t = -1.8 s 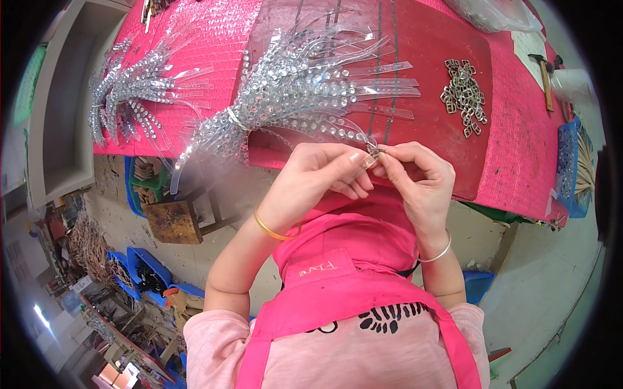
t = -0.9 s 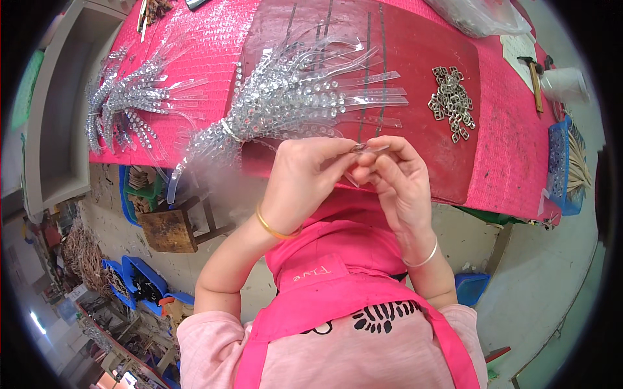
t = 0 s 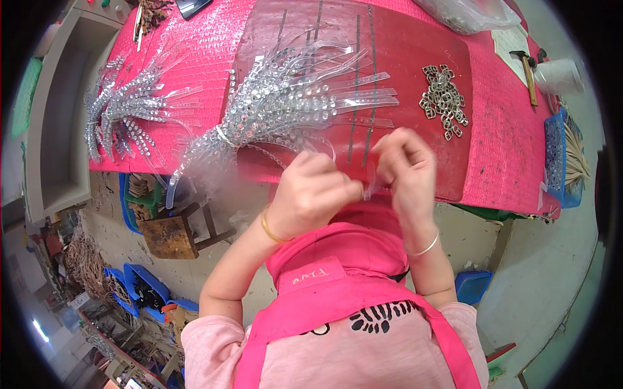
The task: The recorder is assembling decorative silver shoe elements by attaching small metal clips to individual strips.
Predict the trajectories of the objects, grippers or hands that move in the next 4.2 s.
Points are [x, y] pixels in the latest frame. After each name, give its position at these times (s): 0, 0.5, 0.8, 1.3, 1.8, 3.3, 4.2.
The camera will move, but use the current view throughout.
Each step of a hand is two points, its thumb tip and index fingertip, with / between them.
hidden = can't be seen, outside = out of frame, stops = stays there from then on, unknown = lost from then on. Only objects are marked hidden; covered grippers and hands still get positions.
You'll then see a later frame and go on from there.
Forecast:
small metal buckle: hidden hidden hidden [417, 143] [411, 143] [371, 140] [329, 153]
clear rhinestone strip: [370, 183] [361, 128] [340, 130] stops
clear rhinestone strip: hidden hidden hidden [367, 144] [370, 126] [362, 141] [331, 140]
left hand: [352, 200]/[351, 193] [340, 143]/[352, 124] [342, 152]/[347, 146] [352, 149]/[354, 143] [356, 135]/[363, 126] [354, 141]/[355, 137] [327, 158]/[334, 165]
right hand: [380, 141]/[380, 143] [384, 136]/[389, 131] [431, 121]/[438, 116] [434, 154]/[438, 149] [417, 140]/[415, 137] [374, 136]/[370, 129] [343, 157]/[338, 146]

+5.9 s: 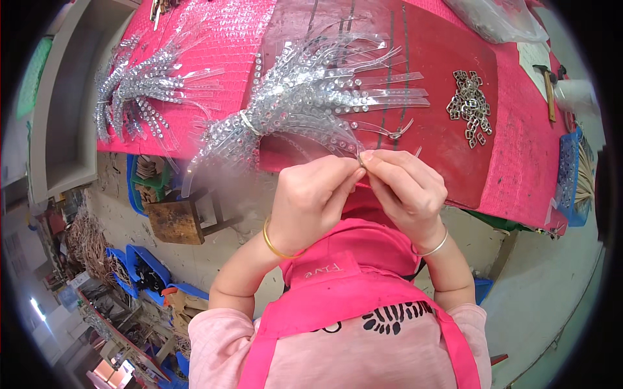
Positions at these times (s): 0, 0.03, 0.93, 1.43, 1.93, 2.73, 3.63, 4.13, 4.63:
small metal buckle: [361, 161] [362, 161] [383, 132] [378, 163] [413, 182] [413, 182] [413, 182] [413, 182] hidden
small metal buckle: hidden hidden hidden hidden hidden hidden [445, 105] [416, 124] [387, 129]
clear rhinestone strip: [353, 147] [355, 146] [378, 133] [372, 159] [386, 174] stops
clear rhinestone strip: hidden hidden hidden hidden hidden [395, 100] [428, 104] [408, 125] [380, 115]
left hand: [354, 172]/[353, 167] [353, 172]/[353, 166] [366, 141]/[367, 130] [355, 172]/[358, 165] [365, 164]/[368, 146] [373, 129]/[381, 116] [420, 104]/[421, 102] [404, 126]/[404, 123] [383, 138]/[385, 142]
right hand: [370, 168]/[370, 156] [371, 167]/[372, 156] [386, 139]/[391, 145] [389, 141]/[388, 143] [417, 121]/[424, 117] [455, 119]/[460, 112] [453, 108]/[447, 95] [424, 119]/[418, 112] [393, 132]/[399, 122]

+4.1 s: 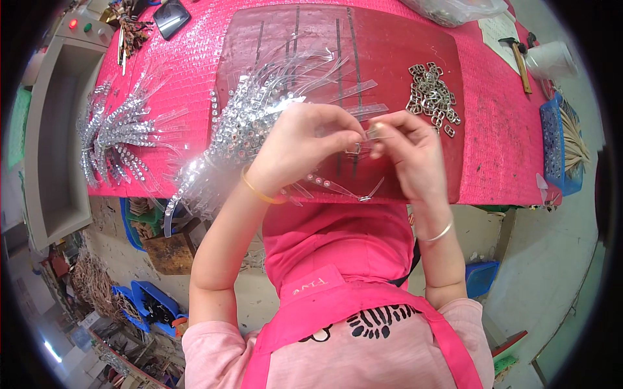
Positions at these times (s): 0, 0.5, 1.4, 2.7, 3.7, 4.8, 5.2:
small metal buckle: [373, 132] [335, 147] [318, 159] [327, 170] [333, 144] [350, 150] [356, 151]
small metal buckle: [449, 130] [449, 130] [449, 130] [449, 130] [449, 130] [449, 130] [426, 138]
clear rhinestone strip: [365, 135] [332, 132] [324, 140] [328, 156] [335, 143] [345, 148] hidden
left hand: [358, 138]/[360, 133] [336, 155]/[343, 157] [323, 162]/[333, 163] [327, 173]/[330, 165] [328, 152]/[327, 141] [335, 147]/[336, 141] [342, 146]/[343, 138]
right hand: [380, 125]/[373, 119] [348, 146]/[350, 136] [337, 164]/[329, 149] [343, 168]/[345, 160] [343, 146]/[352, 155] [370, 155]/[372, 145] [426, 146]/[434, 143]

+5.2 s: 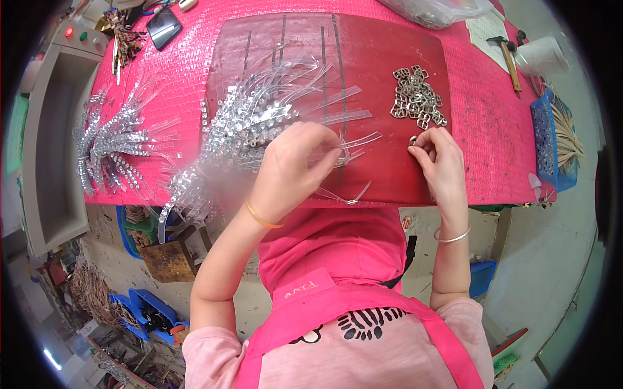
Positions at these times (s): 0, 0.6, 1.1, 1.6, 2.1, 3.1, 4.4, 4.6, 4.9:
small metal buckle: [414, 141] [399, 137] [380, 131] [371, 136] [360, 142] [302, 160] [304, 174] [301, 171] [294, 173]
clear rhinestone strip: [355, 142] [358, 133] [366, 134] [363, 136] [356, 142] [303, 146] [301, 161] [299, 158] [295, 160]
left hand: [329, 152]/[330, 144] [344, 140]/[345, 132] [352, 137]/[354, 133] [353, 133]/[354, 131] [354, 143]/[358, 139] [310, 169]/[318, 164] [305, 174]/[308, 181] [302, 170]/[302, 180] [294, 177]/[292, 180]
right hand: [415, 149]/[423, 146] [406, 159]/[406, 147] [391, 126]/[380, 117] [382, 128]/[373, 119] [370, 135]/[362, 125] [324, 168]/[316, 157] [321, 178]/[317, 172] [319, 177]/[316, 170] [312, 178]/[308, 169]

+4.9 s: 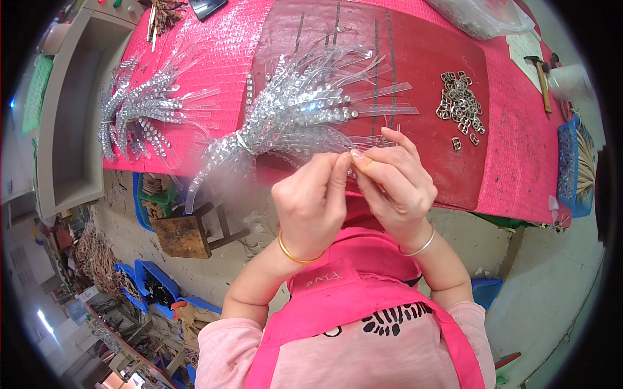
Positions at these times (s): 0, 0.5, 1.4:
small metal buckle: [350, 153] [371, 128] hidden
clear rhinestone strip: [345, 143] [374, 133] [355, 142]
left hand: [342, 159]/[339, 162] [361, 142]/[360, 131] [357, 163]/[364, 160]
right hand: [358, 163]/[358, 153] [388, 127]/[377, 117] [375, 141]/[374, 142]

